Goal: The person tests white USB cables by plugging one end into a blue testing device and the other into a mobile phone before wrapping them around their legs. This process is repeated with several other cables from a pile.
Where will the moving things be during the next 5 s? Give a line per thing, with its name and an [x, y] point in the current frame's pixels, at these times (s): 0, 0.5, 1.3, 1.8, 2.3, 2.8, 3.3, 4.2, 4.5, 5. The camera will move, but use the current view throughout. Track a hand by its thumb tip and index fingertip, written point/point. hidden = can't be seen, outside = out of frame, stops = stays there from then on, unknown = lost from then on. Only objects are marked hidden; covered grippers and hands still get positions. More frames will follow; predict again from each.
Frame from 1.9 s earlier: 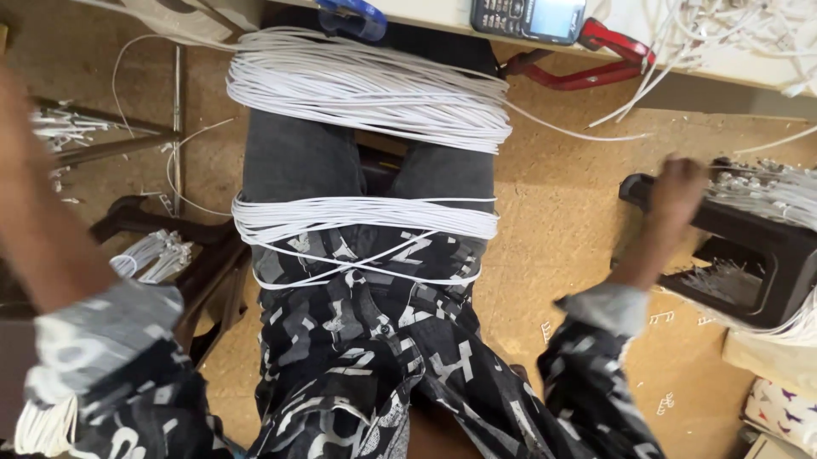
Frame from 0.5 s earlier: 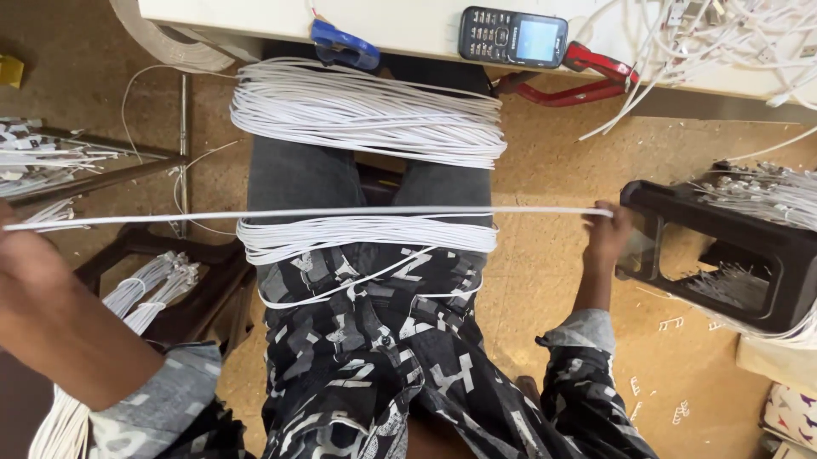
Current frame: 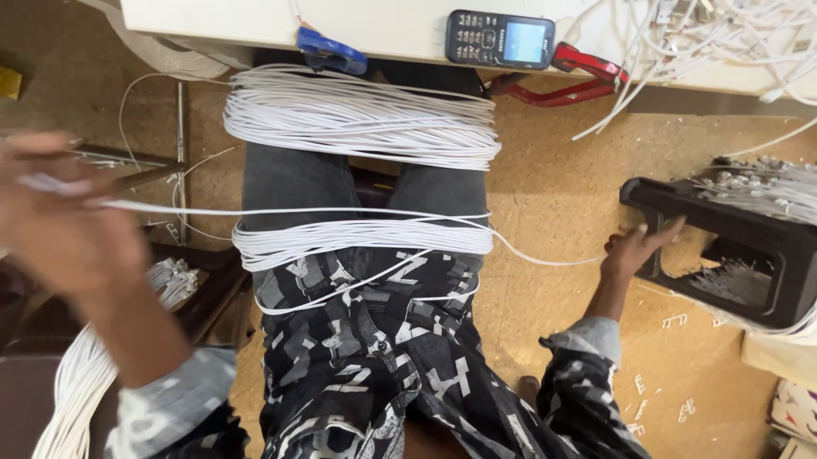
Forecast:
white USB cable: [364, 210] [401, 171] [415, 169] stops
left hand: [16, 177]/[38, 163] [311, 96]/[328, 75] [321, 79]/[330, 77] [326, 69]/[324, 83] [321, 58]/[321, 71] [322, 56]/[326, 72] [323, 58]/[331, 71] [244, 110]/[265, 112] [264, 101]/[287, 106] [302, 76]/[330, 79]
right hand: [637, 225]/[678, 219] [521, 170]/[512, 154] [504, 147]/[494, 139] [491, 149]/[479, 136] [522, 104]/[525, 104] [535, 78]/[539, 83] [536, 73]/[539, 82] [528, 80]/[541, 80] [528, 81]/[535, 86] [524, 82]/[517, 89]

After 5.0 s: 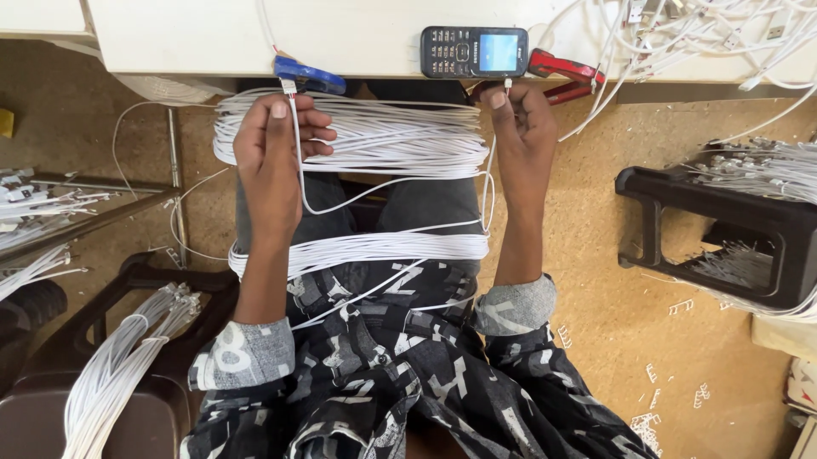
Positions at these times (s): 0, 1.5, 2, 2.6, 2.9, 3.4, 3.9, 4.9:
white USB cable: [398, 180] [344, 83] hidden hidden hidden hidden hidden hidden
white USB cable: [370, 289] [370, 289] [384, 269] [387, 304] [396, 290] [357, 235] [366, 238] [378, 260]
right hand: [497, 92]/[492, 99] [690, 156]/[683, 155] [428, 205]/[418, 214] [538, 257]/[525, 248] [790, 253]/[799, 236] [683, 223]/[681, 218] [654, 156]/[639, 150] [491, 136]/[478, 136]

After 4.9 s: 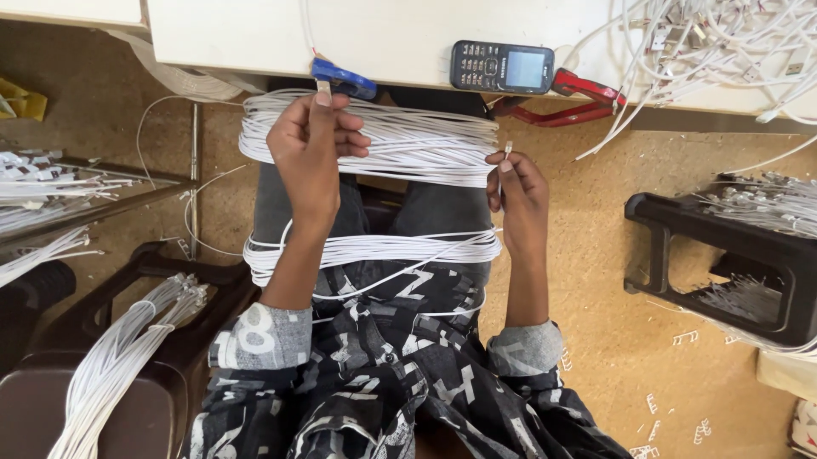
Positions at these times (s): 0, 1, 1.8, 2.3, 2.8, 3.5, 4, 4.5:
left hand: [321, 95]/[346, 106] [314, 92]/[337, 104] [309, 101]/[332, 99] [310, 102]/[334, 98] [322, 105]/[345, 105] [318, 104]/[343, 104] [317, 101]/[345, 104] [320, 106]/[344, 123]
right hand: [505, 161]/[492, 161] [525, 104]/[505, 109] [538, 106]/[506, 106] [550, 115]/[510, 113] [530, 116]/[504, 114] [524, 118]/[502, 114] [521, 120]/[501, 116] [515, 144]/[496, 147]

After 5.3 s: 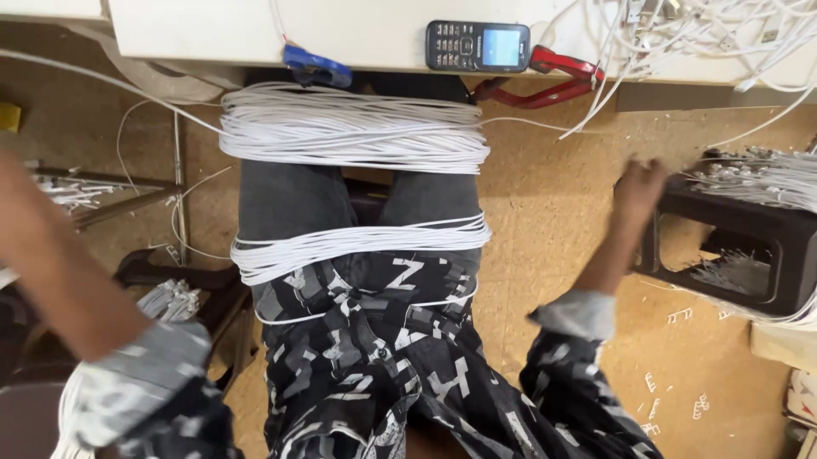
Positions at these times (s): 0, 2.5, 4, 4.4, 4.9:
left hand: [103, 130]/[119, 122] outside/[34, 169] [293, 89]/[310, 97] [291, 87]/[305, 95] [281, 90]/[293, 98]
right hand: [642, 159]/[641, 156] [686, 203]/[683, 195] [488, 151]/[470, 154] [481, 153]/[464, 157] [464, 163]/[455, 162]

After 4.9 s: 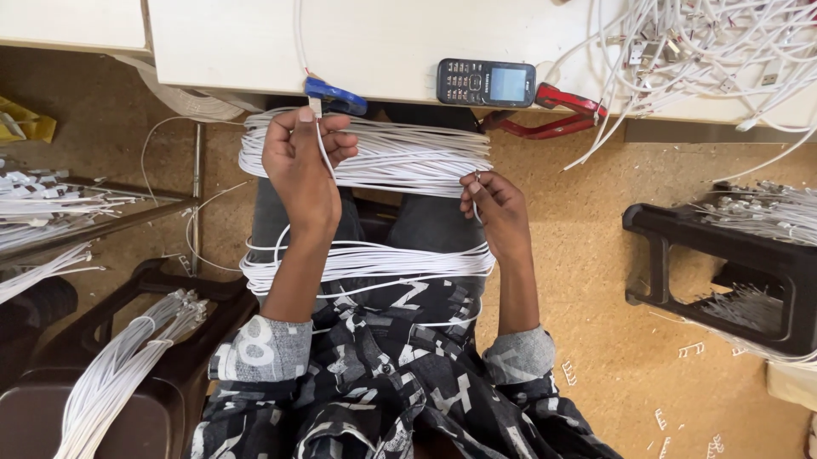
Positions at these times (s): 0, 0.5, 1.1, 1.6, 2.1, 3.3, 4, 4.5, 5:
white USB cable: [383, 282] [388, 281] [395, 283] [396, 284] [393, 283] [381, 290] [379, 289] [380, 283] [376, 137]
left hand: [303, 112]/[314, 119] [305, 100]/[315, 105] [306, 108]/[320, 116] [310, 109]/[329, 113] [303, 112]/[328, 112] [316, 112]/[343, 117] [319, 110]/[347, 125] [257, 131]/[283, 139] unknown
right hand: [474, 184]/[464, 183] [500, 161]/[486, 161] [521, 119]/[507, 122] [525, 113]/[508, 118] [548, 116]/[510, 116] [526, 119]/[504, 120] [523, 123]/[503, 129] [615, 176]/[612, 167] [739, 181]/[732, 176]

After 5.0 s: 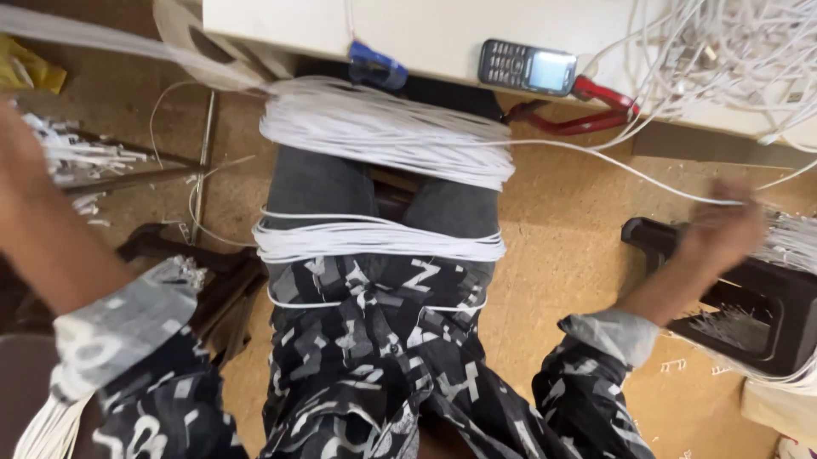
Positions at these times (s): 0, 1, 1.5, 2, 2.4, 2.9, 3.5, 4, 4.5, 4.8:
white USB cable: hidden [402, 208] [403, 210] [381, 266] [418, 262] [413, 262] [400, 263] [395, 259] [414, 257] [421, 257]
right hand: [751, 205]/[745, 200] [485, 255]/[482, 239] [657, 199]/[649, 199] [617, 258]/[615, 255] [619, 223]/[652, 171] [615, 232]/[619, 187] [542, 183]/[528, 174] [503, 178]/[490, 173] [539, 137]/[533, 141] [540, 127]/[534, 131]

